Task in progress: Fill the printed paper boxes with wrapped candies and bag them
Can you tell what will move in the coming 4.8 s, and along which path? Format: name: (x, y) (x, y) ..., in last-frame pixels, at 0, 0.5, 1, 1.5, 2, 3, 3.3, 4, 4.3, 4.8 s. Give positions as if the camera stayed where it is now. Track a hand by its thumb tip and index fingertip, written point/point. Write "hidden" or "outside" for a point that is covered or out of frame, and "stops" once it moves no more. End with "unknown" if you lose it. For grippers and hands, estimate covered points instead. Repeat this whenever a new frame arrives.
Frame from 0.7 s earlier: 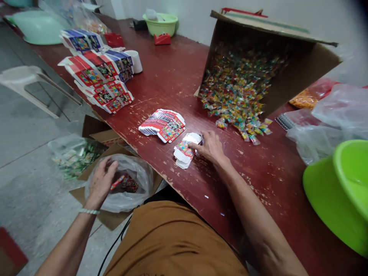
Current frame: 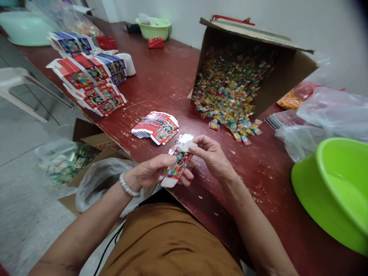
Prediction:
red printed paper box: (178, 165) (176, 172) (185, 161) (186, 174) (181, 174) (185, 178) (187, 182) (180, 178) (177, 176) (178, 179)
blue-green wrapped candy: hidden hidden hidden hidden hidden hidden hidden (248, 140) (209, 154) hidden
left hand: (179, 160)/(190, 165) (185, 175)/(187, 178) (189, 165)/(173, 144) (189, 162)/(184, 158) (179, 153)/(190, 166) (186, 158)/(191, 156) (188, 163)/(187, 157) unknown
right hand: (190, 147)/(193, 145) (189, 162)/(186, 148) (190, 153)/(194, 143) (190, 156)/(192, 150) (187, 159)/(185, 162) (190, 164)/(191, 170) (192, 164)/(189, 164) (250, 139)/(250, 141) (220, 152)/(218, 149) (199, 157)/(200, 150)

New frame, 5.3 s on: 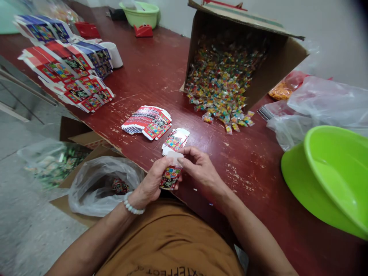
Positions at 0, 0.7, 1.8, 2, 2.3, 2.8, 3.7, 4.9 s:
red printed paper box: (170, 176) (171, 177) (168, 176) (169, 176) (166, 176) (148, 177) hidden hidden
red printed paper box: (175, 140) (175, 140) (175, 140) (175, 140) (175, 140) (175, 140) (176, 142) (178, 153)
left hand: (176, 158)/(180, 166) (172, 154)/(183, 167) (173, 154)/(180, 159) (174, 157)/(182, 158) (170, 157)/(180, 153) (149, 156)/(155, 153) (144, 153)/(143, 140) (180, 160)/(175, 150)
right hand: (177, 159)/(177, 155) (178, 164)/(178, 163) (173, 170)/(171, 161) (173, 169)/(172, 162) (169, 171)/(167, 163) (141, 196)/(145, 158) (184, 134)/(190, 133) (182, 150)/(182, 150)

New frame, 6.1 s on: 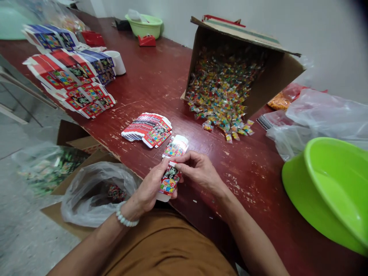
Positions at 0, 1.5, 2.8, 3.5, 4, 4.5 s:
red printed paper box: (170, 179) hidden (166, 186) (159, 185) hidden hidden
right hand: (174, 165)/(174, 166) (226, 139)/(228, 139) (174, 172)/(172, 171) (163, 175)/(164, 174) (172, 150)/(179, 133) (177, 145)/(182, 137)

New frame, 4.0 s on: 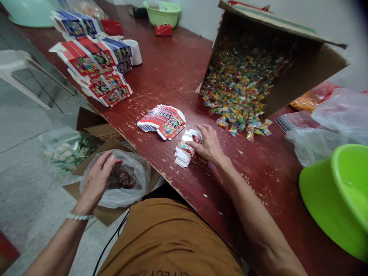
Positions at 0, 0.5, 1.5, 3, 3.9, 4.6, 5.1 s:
red printed paper box: (187, 145) (188, 144) (190, 159) (189, 167) (192, 164) (184, 188) (168, 203)
right hand: (186, 143)/(194, 127) (191, 139)/(196, 131) (197, 153)/(192, 151) (196, 154)/(193, 156) (194, 149)/(194, 150) (244, 130)/(241, 130) unknown

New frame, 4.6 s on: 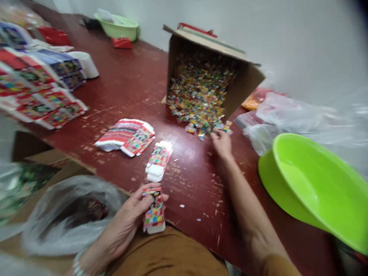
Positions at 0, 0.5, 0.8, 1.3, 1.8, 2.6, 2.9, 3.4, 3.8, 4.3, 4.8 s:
red printed paper box: (154, 209) (138, 230) (120, 245) (134, 221) (138, 211) (144, 207) (146, 205) (145, 204) (143, 205) (146, 197) (98, 209)
yellow wrapped candy: hidden hidden (159, 207) (146, 198) (149, 190) hidden hidden hidden hidden hidden hidden
left hand: (157, 192)/(160, 185) (141, 229)/(146, 213) (124, 246)/(132, 224) (144, 219)/(148, 206) (150, 216)/(151, 198) (147, 182)/(159, 186) (143, 175)/(163, 173) (149, 179)/(162, 171) (144, 178)/(162, 174) (145, 176)/(156, 173) (100, 193)/(106, 186)

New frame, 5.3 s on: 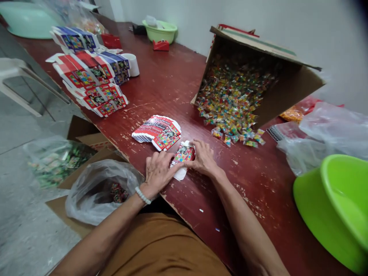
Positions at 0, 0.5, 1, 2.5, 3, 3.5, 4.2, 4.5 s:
red printed paper box: (184, 155) (187, 154) (192, 188) (191, 194) (189, 186) (187, 189) (156, 220) (178, 186)
yellow wrapped candy: hidden hidden hidden hidden hidden hidden (225, 144) (194, 171)
left hand: (183, 162)/(175, 156) (181, 163)/(176, 157) (193, 189)/(197, 186) (193, 176)/(187, 165) (186, 163)/(193, 184) (189, 169)/(191, 167) (156, 223)/(156, 212) (184, 193)/(179, 181)
right hand: (180, 162)/(188, 142) (184, 157)/(193, 136) (195, 162)/(191, 148) (195, 175)/(196, 172) (192, 169)/(193, 169) (193, 176)/(191, 178) (232, 143)/(228, 143) (201, 166)/(198, 165)

